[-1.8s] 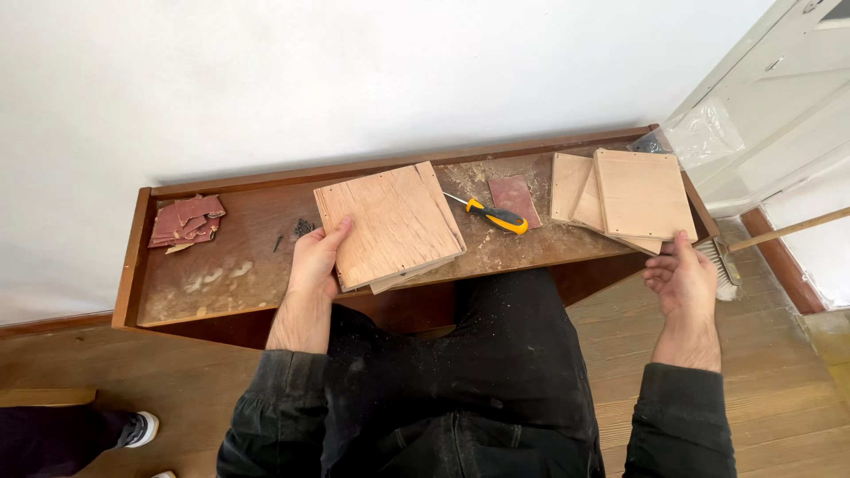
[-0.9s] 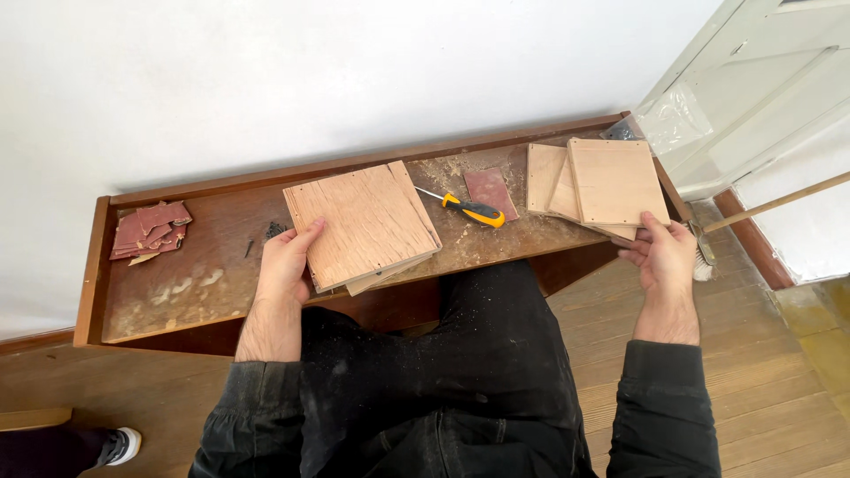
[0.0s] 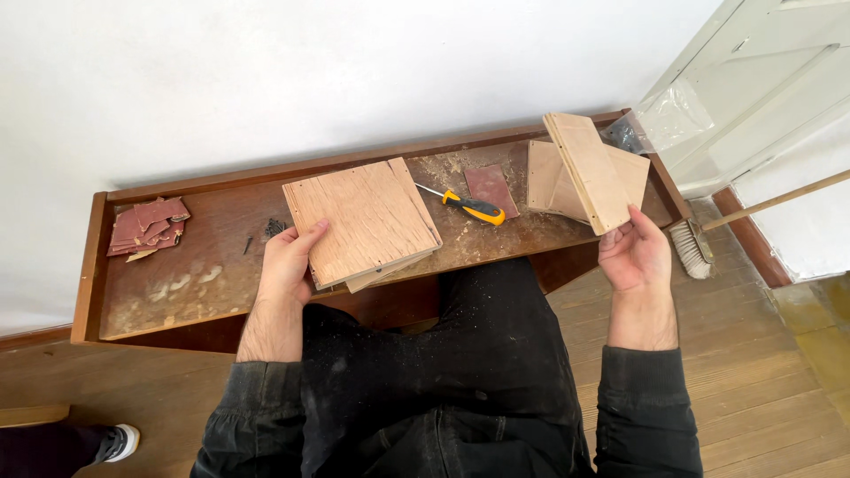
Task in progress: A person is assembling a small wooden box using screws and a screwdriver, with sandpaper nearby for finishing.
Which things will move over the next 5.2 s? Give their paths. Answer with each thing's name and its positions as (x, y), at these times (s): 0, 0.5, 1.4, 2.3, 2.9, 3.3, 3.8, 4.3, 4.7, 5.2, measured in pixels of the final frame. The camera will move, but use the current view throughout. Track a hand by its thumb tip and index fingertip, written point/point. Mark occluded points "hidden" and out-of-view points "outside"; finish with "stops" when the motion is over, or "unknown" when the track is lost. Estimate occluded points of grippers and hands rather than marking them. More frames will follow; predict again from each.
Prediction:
large dark-grained plywood panel: (363, 223) (378, 227) (394, 240) (383, 242) (420, 292) (435, 308) (442, 316) (444, 316) (433, 313) (416, 314)
small plywood panel with drilled holes: (591, 173) (538, 158) (496, 174) (574, 168) (512, 159) (450, 178) (430, 177) (427, 176) (463, 156) (522, 150)
left hand: (329, 219)/(324, 224) (344, 231)/(339, 234) (352, 250)/(348, 249) (341, 255)/(339, 252) (372, 279)/(371, 281) (387, 288)/(388, 285) (398, 292)/(400, 289) (400, 291)/(400, 288) (394, 296)/(394, 290) (370, 301)/(375, 295)
right hand: (633, 204)/(622, 205) (596, 189)/(587, 194) (558, 191)/(548, 198) (624, 191)/(618, 193) (586, 155)/(572, 140) (514, 150)/(502, 151) (492, 145)/(481, 148) (489, 145)/(476, 148) (526, 118)/(515, 108) (591, 126)/(579, 108)

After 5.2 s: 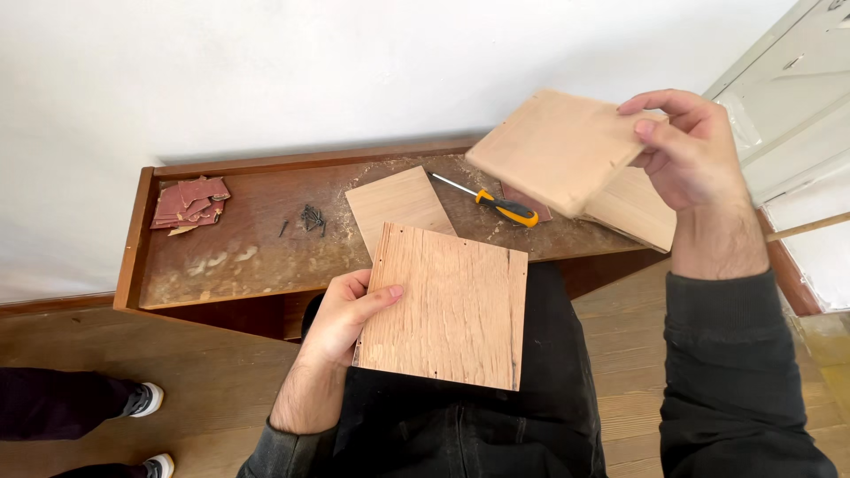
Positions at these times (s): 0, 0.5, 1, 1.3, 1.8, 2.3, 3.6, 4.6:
large dark-grained plywood panel: (442, 307) (451, 307) (478, 347) (481, 345) (487, 346) (486, 347) (287, 340) (206, 406)
small plywood panel with drilled holes: (560, 151) (607, 119) (527, 194) (509, 211) (507, 219) (506, 218) (513, 194) (198, 241)
left hand: (399, 290)/(402, 284) (407, 291)/(411, 283) (435, 316)/(437, 307) (436, 315)/(439, 303) (440, 315)/(440, 306) (439, 314)/(440, 306) (225, 340)/(232, 338) (129, 426)/(147, 409)
right hand: (637, 131)/(625, 112) (627, 98)/(653, 87) (492, 133)/(486, 140) (469, 157)/(464, 163) (462, 167)/(458, 175) (461, 168)/(455, 177) (533, 151)/(521, 144) (233, 210)/(234, 193)

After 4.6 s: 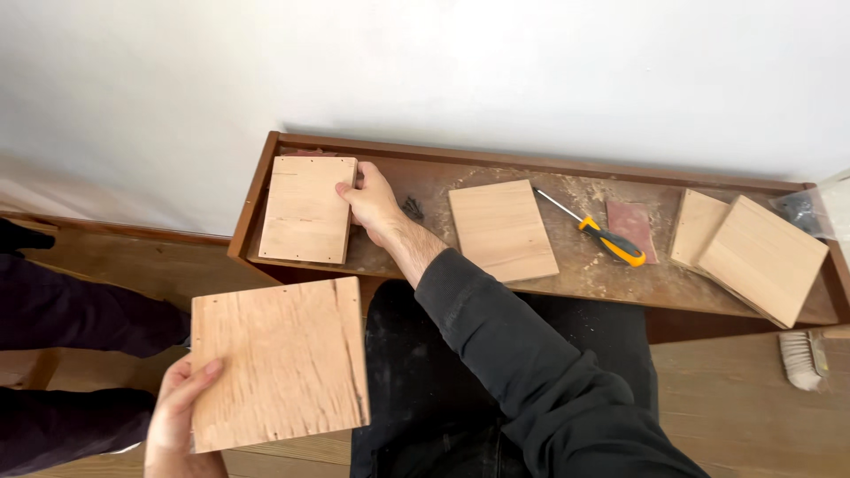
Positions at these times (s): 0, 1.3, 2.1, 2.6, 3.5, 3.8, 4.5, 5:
large dark-grained plywood panel: (279, 362) (367, 321) (383, 333) (443, 344) (458, 300) (440, 260) (404, 257) (392, 254)
small plywood panel with drilled holes: (308, 208) (350, 217) stops
plain light wooden panel: (503, 231) (492, 233) (508, 204) (602, 165) (598, 160) (599, 168) (598, 200) (616, 206)
left hand: (216, 363)/(230, 352) (317, 315)/(321, 313) (332, 321)/(335, 320) (395, 322)/(398, 315) (414, 289)/(410, 287) (405, 275)/(398, 274) (362, 275)/(360, 277) (357, 275)/(353, 276)
right hand: (341, 185)/(343, 169) (474, 250)/(542, 207) (524, 195)/(523, 186) (589, 176)/(553, 177) (643, 145)/(626, 129) (648, 156)/(634, 141) (638, 192)/(636, 180) (633, 238)/(663, 216)

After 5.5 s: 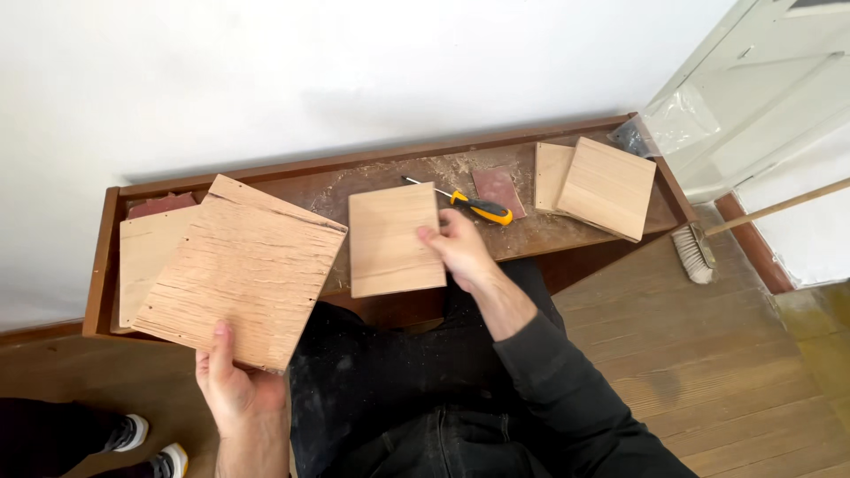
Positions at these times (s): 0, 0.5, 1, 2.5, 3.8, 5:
large dark-grained plywood panel: (240, 275) (246, 268) (85, 302) (367, 276) (439, 335) (437, 342)
plain light wooden panel: (396, 239) (377, 240) (296, 238) (190, 267) stops
plain light wooden panel: (607, 187) (607, 187) (607, 187) (612, 179) (492, 166) (472, 160)
left hand: (222, 324)/(215, 318) (224, 318)/(215, 307) (64, 374)/(50, 338) (332, 299)/(328, 292) (385, 328)/(388, 321) (391, 333)/(393, 325)
right hand: (419, 230)/(426, 216) (394, 229)/(417, 229) (327, 225)/(336, 225) (614, 183)/(655, 186) (507, 117)/(494, 125) (504, 137)/(504, 114)

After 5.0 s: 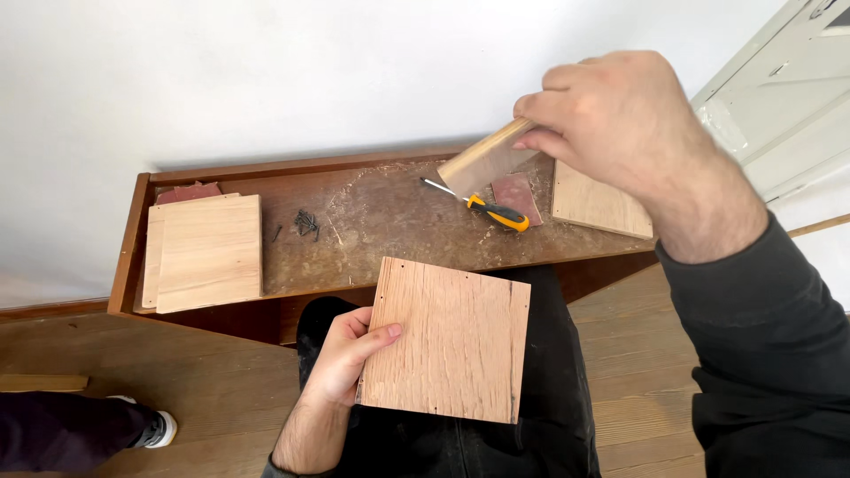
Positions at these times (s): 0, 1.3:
plain light wooden panel: (491, 159) (472, 221)
right hand: (524, 141)/(525, 118) (468, 176)/(458, 181)

